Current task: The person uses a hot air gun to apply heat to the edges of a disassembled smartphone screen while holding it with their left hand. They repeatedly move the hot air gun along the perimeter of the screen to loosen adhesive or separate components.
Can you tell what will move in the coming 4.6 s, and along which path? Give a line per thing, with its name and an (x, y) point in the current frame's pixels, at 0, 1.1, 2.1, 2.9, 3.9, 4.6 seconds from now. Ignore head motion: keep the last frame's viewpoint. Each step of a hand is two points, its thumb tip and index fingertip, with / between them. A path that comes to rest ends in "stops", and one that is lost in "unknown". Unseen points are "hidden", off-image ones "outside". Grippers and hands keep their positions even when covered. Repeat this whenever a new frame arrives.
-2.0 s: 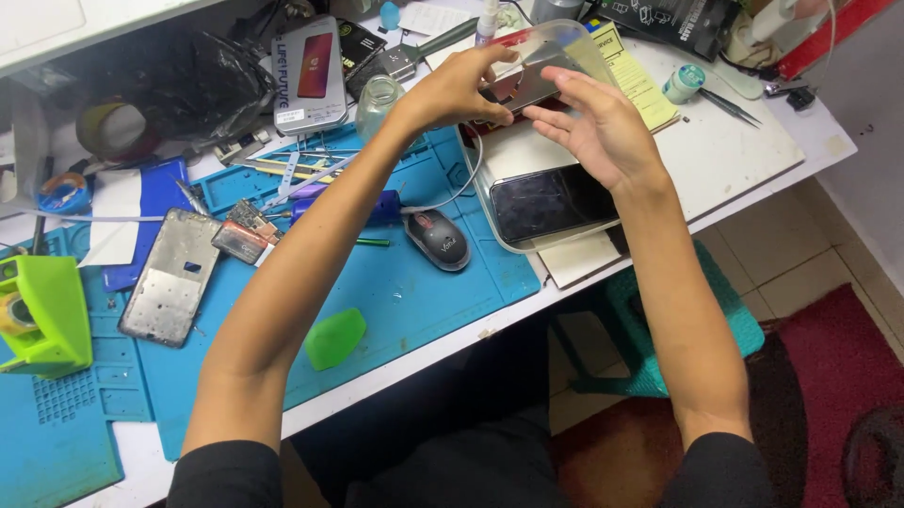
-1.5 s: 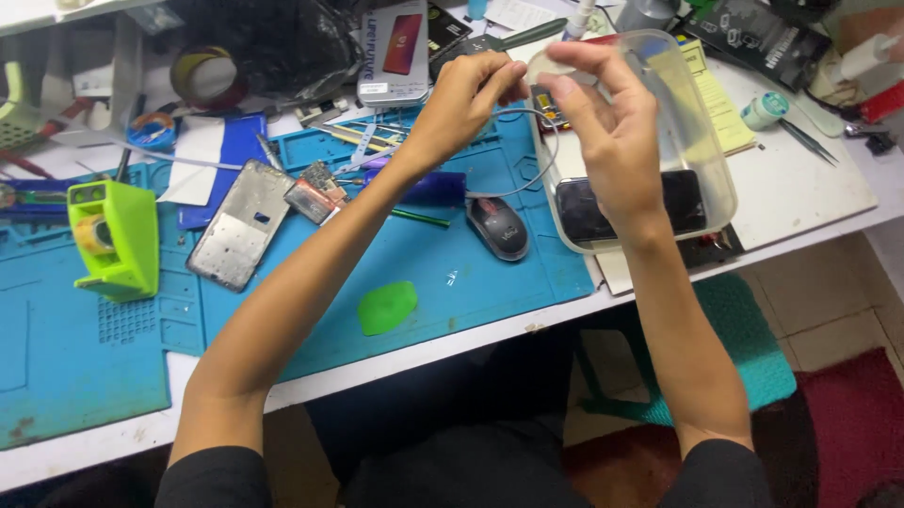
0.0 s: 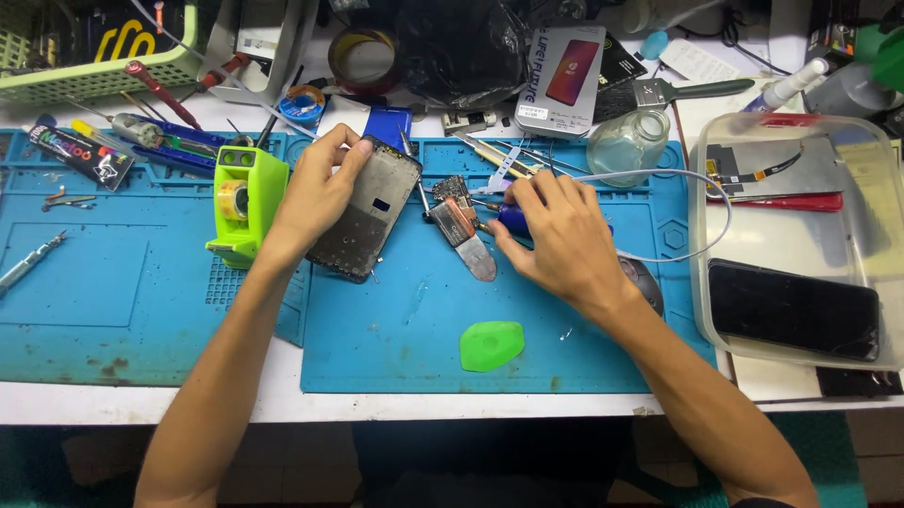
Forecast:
gray metal smartphone frame: (366, 209) (437, 230) (486, 164) (344, 142) (331, 132) (339, 133)
blue corded tool with metal tip: (520, 219) (547, 193) (612, 176) (510, 246) (504, 242) (501, 247)
left hand: (366, 141)/(370, 158) (436, 228)/(454, 185) (461, 217)/(471, 215) (385, 143)/(394, 101) (393, 158)/(400, 121) (403, 165)/(410, 126)
right hand: (497, 226)/(510, 203) (507, 218)/(528, 176) (572, 148)/(600, 142) (471, 249)/(500, 223) (483, 250)/(502, 225) (483, 248)/(499, 234)

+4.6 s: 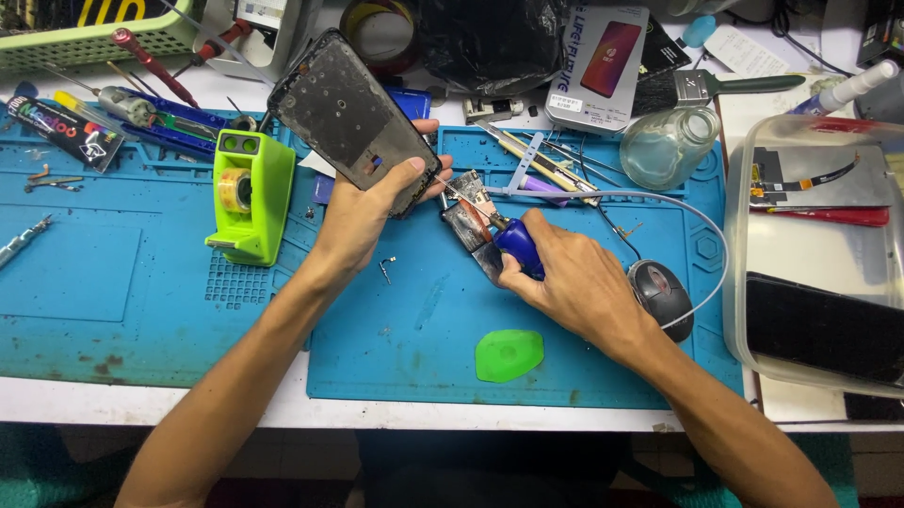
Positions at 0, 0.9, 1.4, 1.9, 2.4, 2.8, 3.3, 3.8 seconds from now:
gray metal smartphone frame: (355, 124) (358, 123) (358, 122) (350, 126) (346, 120) (355, 128) (396, 146) (403, 146)
left hand: (424, 163)/(433, 118) (428, 163)/(438, 122) (429, 158)/(438, 119) (408, 166)/(431, 119) (401, 163)/(425, 118) (393, 175)/(421, 115) (355, 120)/(439, 130) (367, 121)/(438, 131)

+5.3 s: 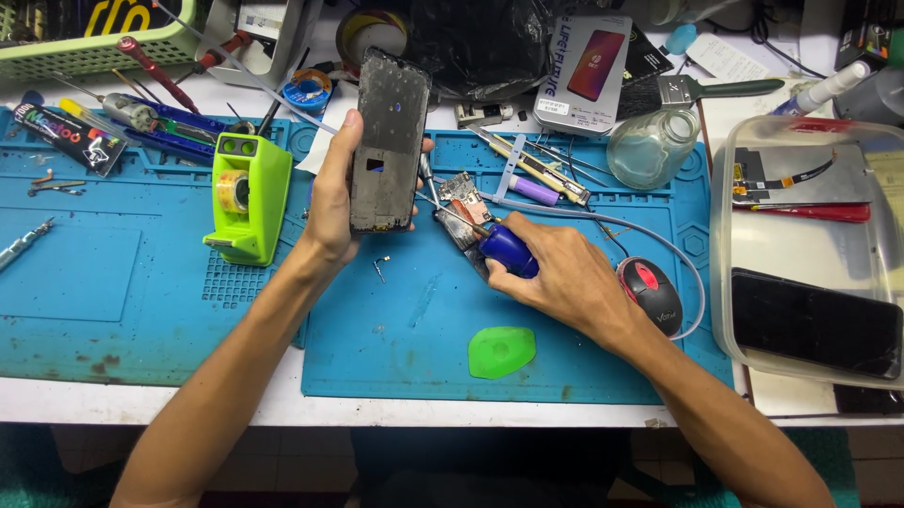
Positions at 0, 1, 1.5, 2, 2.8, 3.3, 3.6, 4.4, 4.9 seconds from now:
gray metal smartphone frame: (387, 141) (430, 161) (377, 125) (368, 121) (379, 115) (378, 114) (383, 116) (381, 117) (387, 132)
left hand: (353, 112)/(425, 125) (416, 158)/(423, 138) (357, 120)/(363, 100) (319, 105)/(400, 103) (337, 106)/(404, 106) (341, 109)/(388, 96) (343, 109)/(398, 99) (336, 104)/(402, 101) (347, 110)/(380, 111)

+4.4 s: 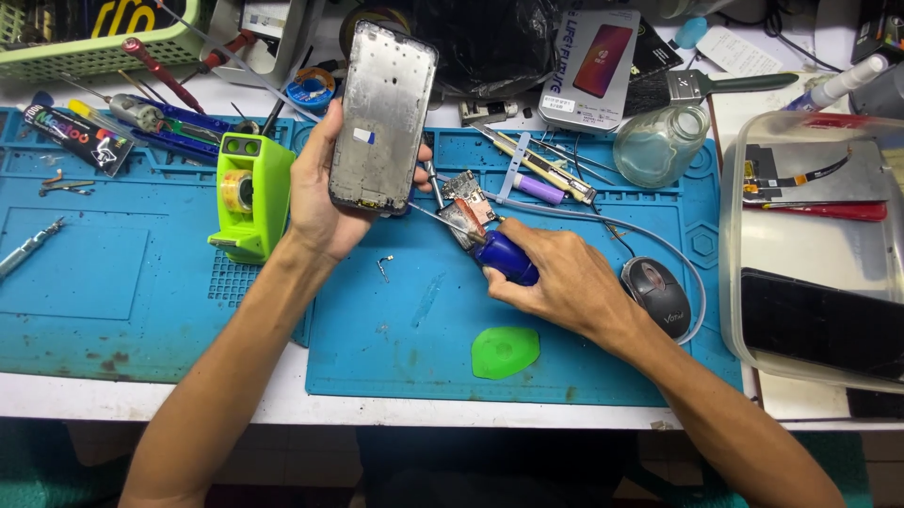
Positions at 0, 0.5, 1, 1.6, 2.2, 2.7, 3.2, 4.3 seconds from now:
gray metal smartphone frame: (383, 119) (390, 133) (423, 156) (475, 274) stops
blue corded tool with metal tip: (508, 258) (524, 243) (539, 263) (533, 276) (526, 270) (537, 283) (553, 282) (534, 287)
left hand: (337, 106)/(404, 102) (348, 112)/(382, 113) (409, 162)/(421, 129) (441, 180)/(445, 168) (419, 162)/(415, 168) (412, 153)/(408, 161) (412, 139)/(408, 151) (405, 195)/(408, 194)
right hand: (488, 277)/(498, 249) (504, 255)/(510, 229) (507, 261)/(497, 246) (492, 262)/(476, 262) (485, 261)/(474, 264) (501, 250)/(480, 280) (522, 246)/(490, 275) (488, 279)/(487, 288)

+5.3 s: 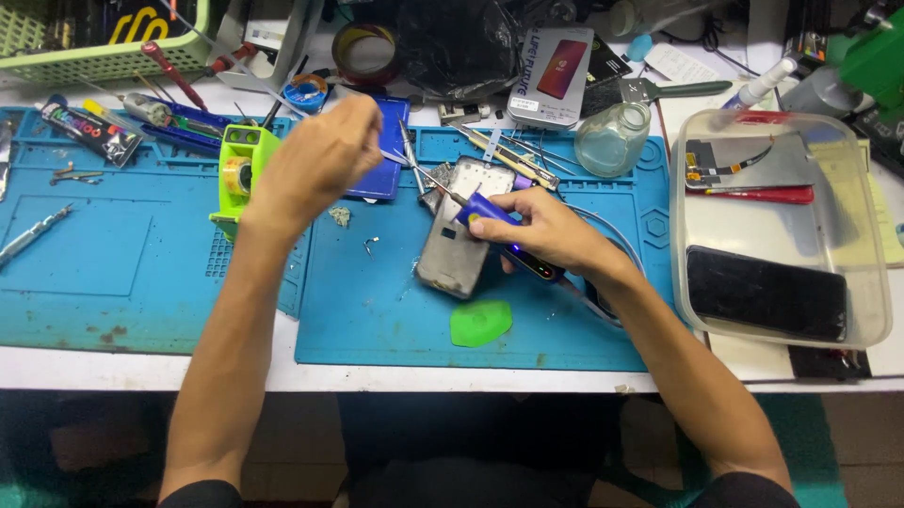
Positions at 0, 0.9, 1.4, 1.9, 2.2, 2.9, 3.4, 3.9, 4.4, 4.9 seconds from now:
gray metal smartphone frame: (465, 230) (465, 230) (374, 107) (344, 86) (347, 89) (331, 77) (376, 106) (372, 101) (353, 96) (368, 103)
blue corded tool with metal tip: (510, 237) (531, 211) (520, 215) (481, 227) (480, 229) (482, 232) (482, 231) (483, 237) (481, 239) (478, 244)
left hand: (367, 136)/(371, 137) (434, 134)/(449, 130) (359, 86)/(406, 104) (299, 51)/(378, 83) (306, 61)/(382, 91) (301, 62)/(367, 86) (353, 96)/(355, 76) (347, 92)/(397, 95) (312, 86)/(392, 106) (324, 86)/(406, 110)
right hand: (468, 228)/(470, 237) (504, 184)/(490, 199) (491, 195)/(477, 189) (466, 244)/(469, 223) (462, 242)/(464, 221) (461, 245)/(470, 231) (460, 244)/(468, 222) (460, 251)/(471, 237) (462, 253)/(467, 239) (458, 257)/(460, 240)

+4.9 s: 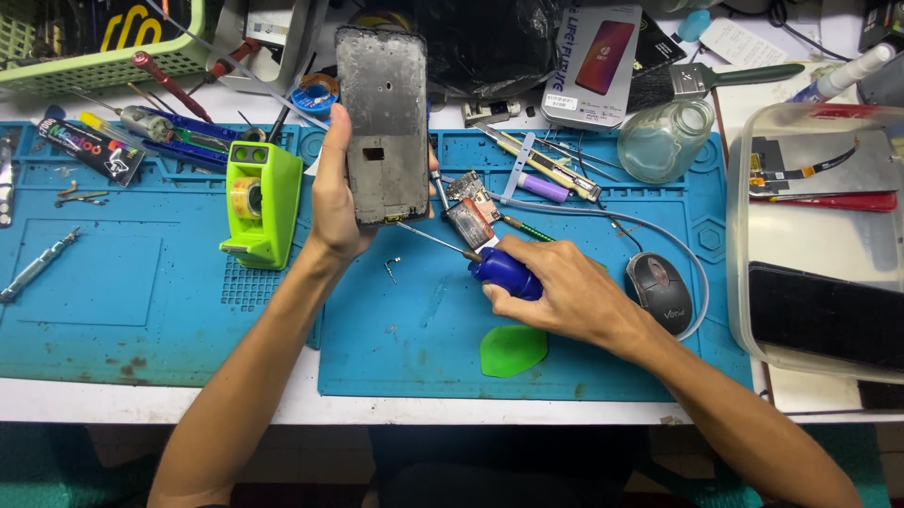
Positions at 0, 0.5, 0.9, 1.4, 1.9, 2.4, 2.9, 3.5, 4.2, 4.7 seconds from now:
gray metal smartphone frame: (384, 126) (400, 142) (406, 148) (405, 147) (408, 149) (353, 117) (342, 106) (352, 111) (356, 113) (347, 112)
blue corded tool with metal tip: (510, 274) (514, 278) (513, 281) (513, 280) (518, 278) (524, 247) (520, 249) (517, 254) (514, 260) (521, 250)
left hand: (333, 111)/(428, 128) (361, 108)/(439, 132) (370, 104)/(444, 154) (362, 102)/(440, 159) (370, 107)/(445, 156) (395, 132)/(393, 103) (395, 132)/(368, 60) (406, 138)/(382, 67) (409, 138)/(382, 70) (404, 133)/(386, 88)
right hand: (489, 291)/(490, 268) (494, 300)/(498, 280) (495, 303)/(492, 277) (494, 300)/(494, 275) (500, 303)/(496, 275) (505, 261)/(512, 247) (494, 260)/(511, 252) (491, 267)/(501, 254) (491, 278)/(499, 258) (497, 263)/(508, 244)

